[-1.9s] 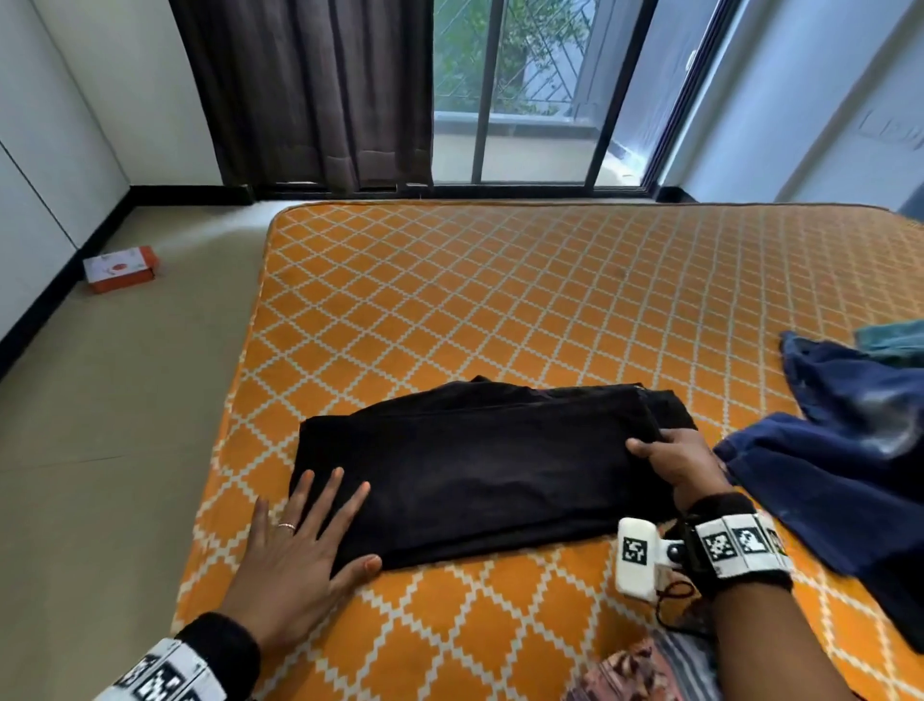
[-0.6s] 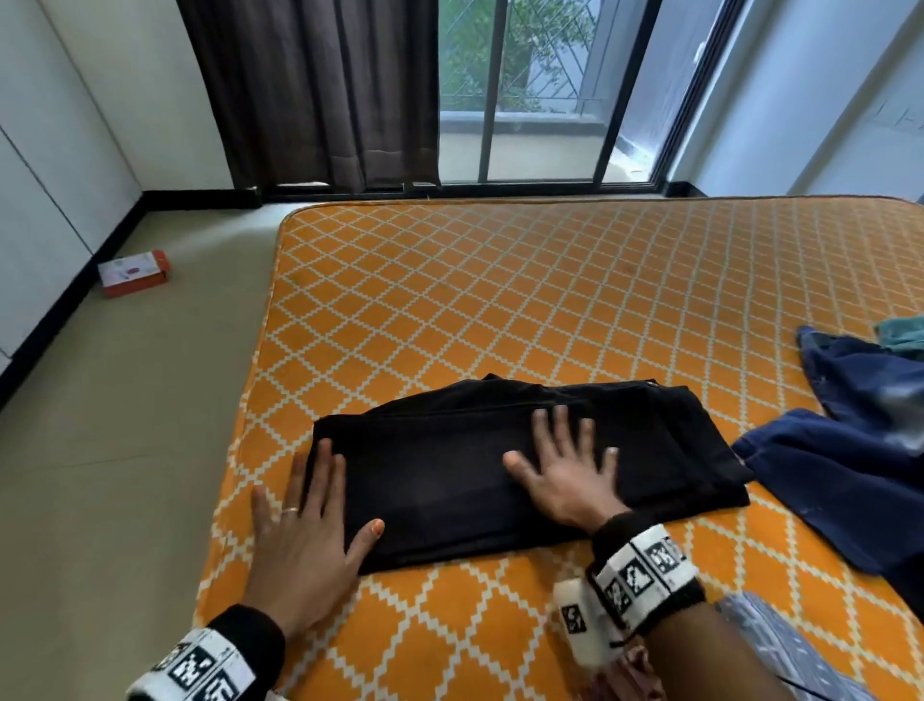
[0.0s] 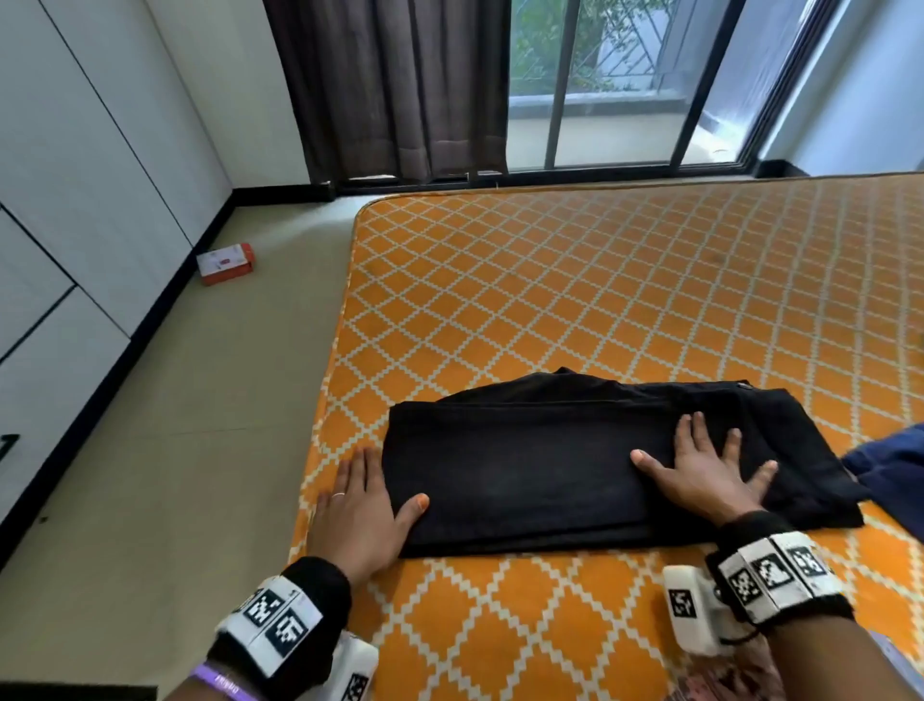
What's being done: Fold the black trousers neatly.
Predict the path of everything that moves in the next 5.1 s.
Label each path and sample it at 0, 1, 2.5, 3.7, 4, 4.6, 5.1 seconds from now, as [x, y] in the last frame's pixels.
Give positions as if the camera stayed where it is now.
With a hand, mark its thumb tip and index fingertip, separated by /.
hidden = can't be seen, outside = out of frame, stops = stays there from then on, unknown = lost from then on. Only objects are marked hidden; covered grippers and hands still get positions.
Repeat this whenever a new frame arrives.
black trousers: [592, 463] [596, 462] [575, 441] [554, 467] [523, 467] [503, 466] [508, 478]
left hand: [422, 490]/[370, 443] [400, 533]/[382, 519] [366, 462]/[350, 492] [349, 468]/[345, 472] [327, 470]/[334, 461] [404, 474]/[379, 422] [340, 481]/[302, 487]
right hand: [633, 450]/[682, 421] [375, 436]/[393, 410] [398, 387]/[366, 347] [349, 571]/[367, 489] [530, 469]/[537, 432] [503, 479]/[512, 431] [594, 459]/[650, 419]

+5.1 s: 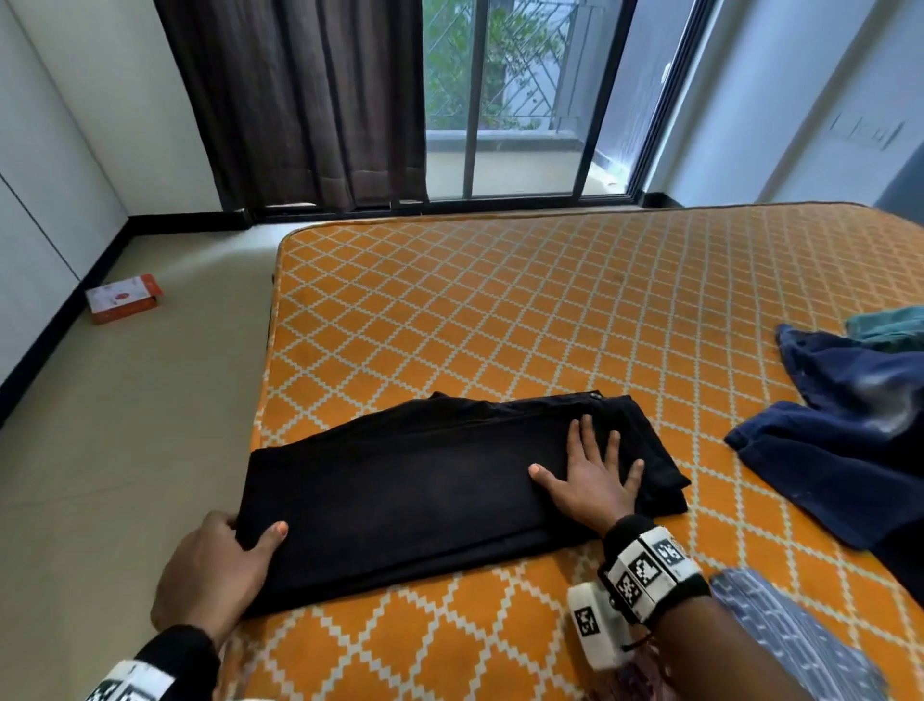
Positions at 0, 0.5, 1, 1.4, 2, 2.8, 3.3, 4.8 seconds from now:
black trousers: [455, 491] [459, 467] [371, 508] [410, 483] [477, 485] [466, 480] [466, 480] [498, 491]
left hand: [284, 517]/[240, 529] [259, 472]/[260, 474] [276, 438]/[293, 404] [326, 398]/[336, 367] [473, 544]/[437, 465] [485, 612]/[431, 507] [429, 598]/[412, 529] [469, 524]/[470, 501]
right hand: [531, 462]/[576, 421] [405, 577]/[433, 487] [404, 441]/[383, 445] [422, 494]/[389, 538] [534, 487]/[518, 478] [480, 484]/[484, 426] [446, 496]/[466, 429] [589, 451]/[589, 447]

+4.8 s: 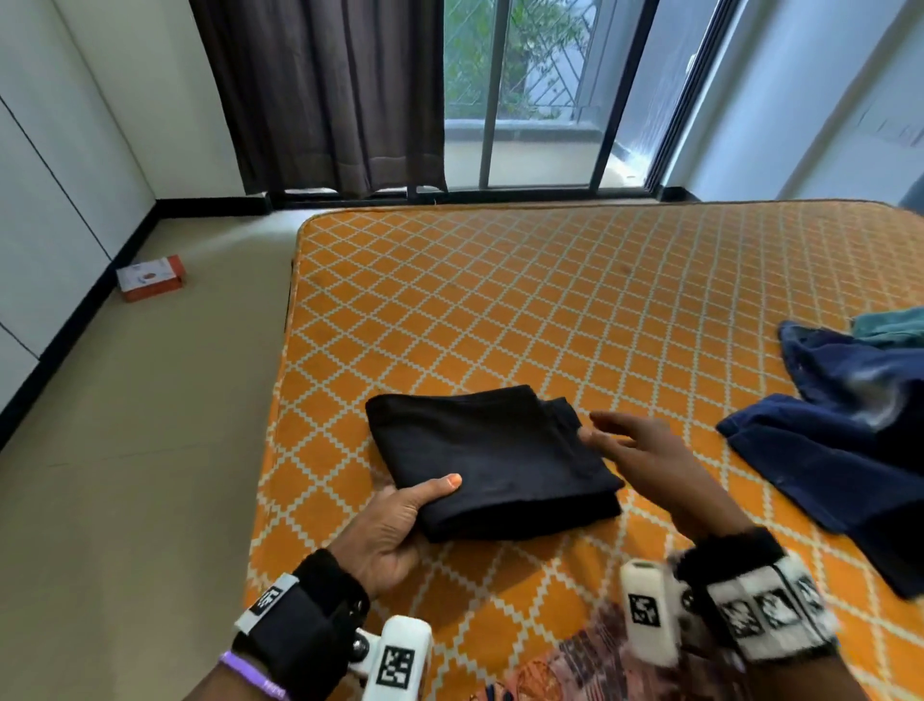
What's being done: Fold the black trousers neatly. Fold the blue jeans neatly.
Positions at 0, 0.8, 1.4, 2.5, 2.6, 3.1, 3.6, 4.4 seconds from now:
black trousers: [494, 460] [641, 524] outside outside stops
blue jeans: [837, 434] [837, 434] [837, 434] [837, 434] [837, 434] [889, 425] [851, 484] [551, 546]
left hand: [465, 485]/[467, 467] outside/[669, 536] outside outside outside [899, 440]/[881, 401] [683, 438]/[696, 456] [508, 632]/[524, 568]
right hand: [579, 425]/[580, 423] [713, 544]/[679, 508] outside outside outside outside [831, 621]/[824, 607] [560, 491]/[571, 486]

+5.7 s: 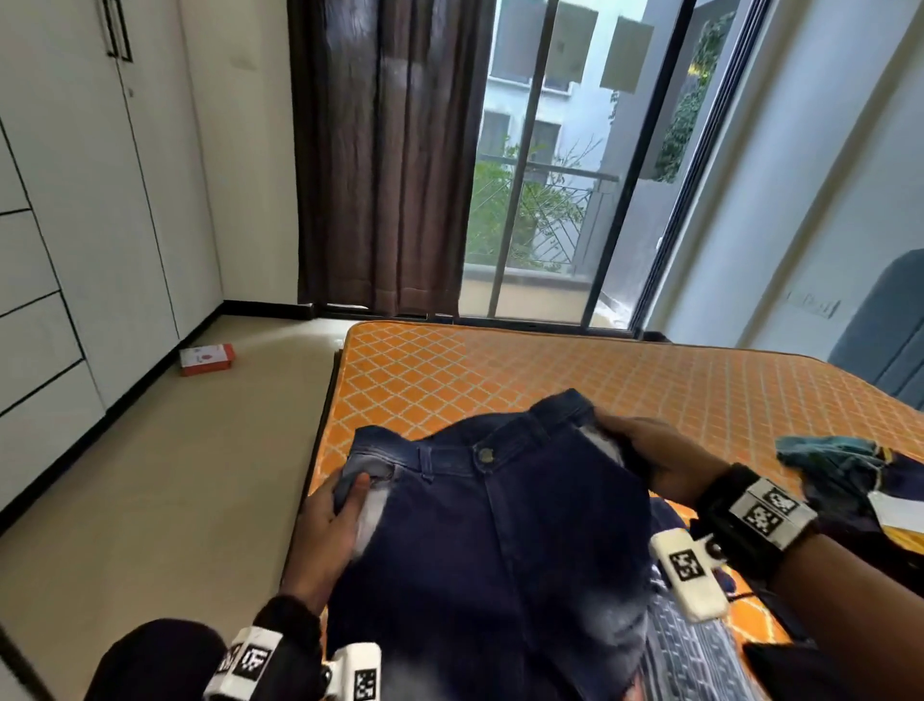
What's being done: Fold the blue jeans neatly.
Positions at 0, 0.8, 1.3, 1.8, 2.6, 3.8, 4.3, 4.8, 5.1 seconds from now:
blue jeans: [498, 564] [508, 574] [575, 481] [683, 329] [894, 2] [551, 393] [563, 399] [564, 388] [572, 310]
left hand: [365, 473]/[372, 468] [385, 481]/[374, 463] [381, 341]/[402, 301] outside outside [529, 114]/[536, 167] [576, 130]/[579, 121] [561, 239]/[506, 160] [475, 316]/[456, 273]
right hand: [583, 414]/[582, 433] [616, 450]/[596, 379] [698, 354]/[685, 337] [855, 59]/[888, 75] outside [540, 223]/[551, 155] [595, 215]/[566, 86] [610, 140]/[596, 136] outside

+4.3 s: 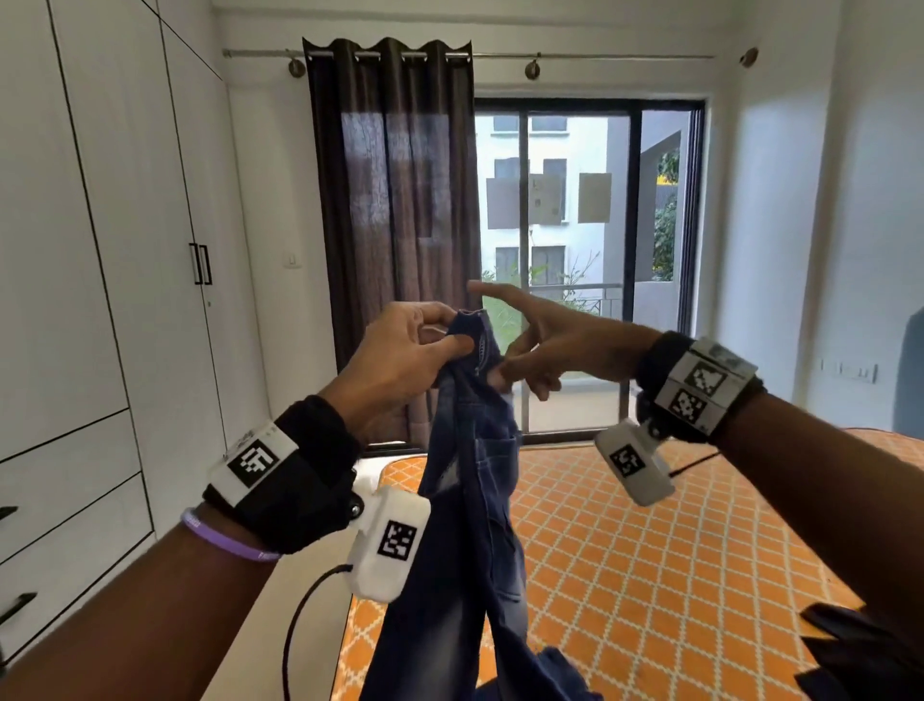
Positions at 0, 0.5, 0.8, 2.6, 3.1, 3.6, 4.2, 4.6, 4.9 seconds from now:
blue jeans: [462, 535] [478, 524] [489, 462] [520, 362] [535, 388] [505, 434] [486, 512] [515, 624] [515, 628]
left hand: [471, 339]/[476, 330] [476, 408]/[442, 353] [445, 462]/[427, 430] [396, 474]/[385, 491] [453, 519]/[458, 523] [347, 500]/[339, 486] [300, 509]/[315, 496] [346, 673]/[366, 658] [323, 690]/[355, 669]
right hand: [501, 385]/[472, 303] [508, 331]/[501, 327] [537, 228]/[529, 207] [666, 164]/[668, 142] [661, 138]/[648, 111] [674, 268]/[660, 281] [664, 496]/[643, 489] [707, 654]/[721, 661] [703, 608]/[707, 621]

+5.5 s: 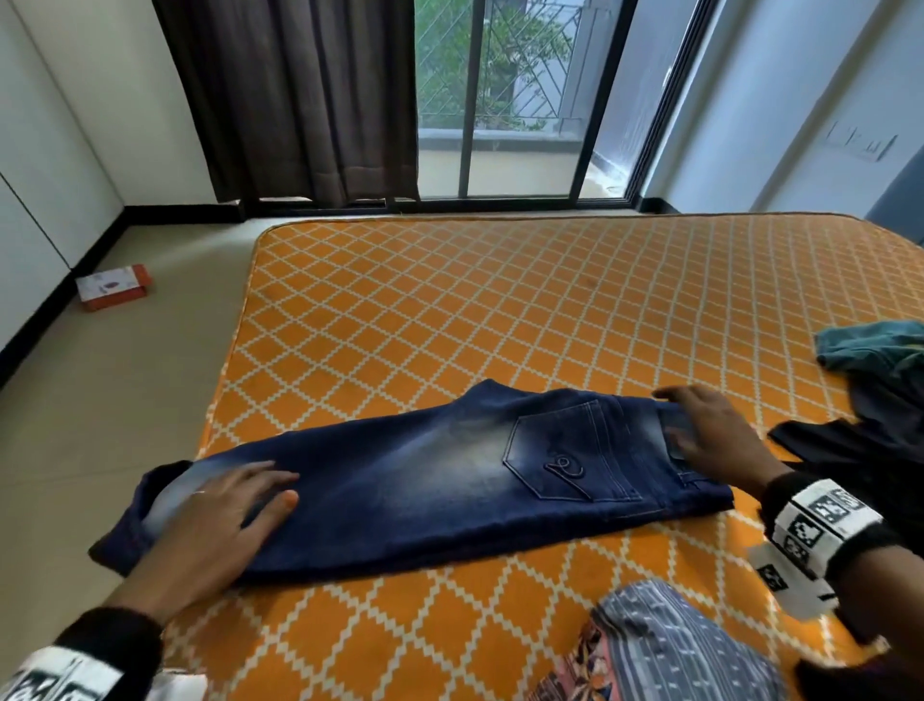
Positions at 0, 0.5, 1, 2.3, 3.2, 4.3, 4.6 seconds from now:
blue jeans: [440, 484] [439, 489] [404, 490] [398, 487] [418, 485] [426, 485] [447, 476]
left hand: [299, 493]/[301, 483] [308, 498]/[286, 447] [178, 505]/[141, 529] [92, 503]/[108, 511] [5, 516]/[8, 514] [214, 462]/[190, 471] [235, 443]/[210, 422]
right hand: [663, 434]/[657, 395] [616, 507]/[595, 457] [517, 424]/[523, 424] [338, 518]/[367, 462] [327, 524]/[361, 462] [228, 628]/[210, 595] [380, 502]/[393, 457]

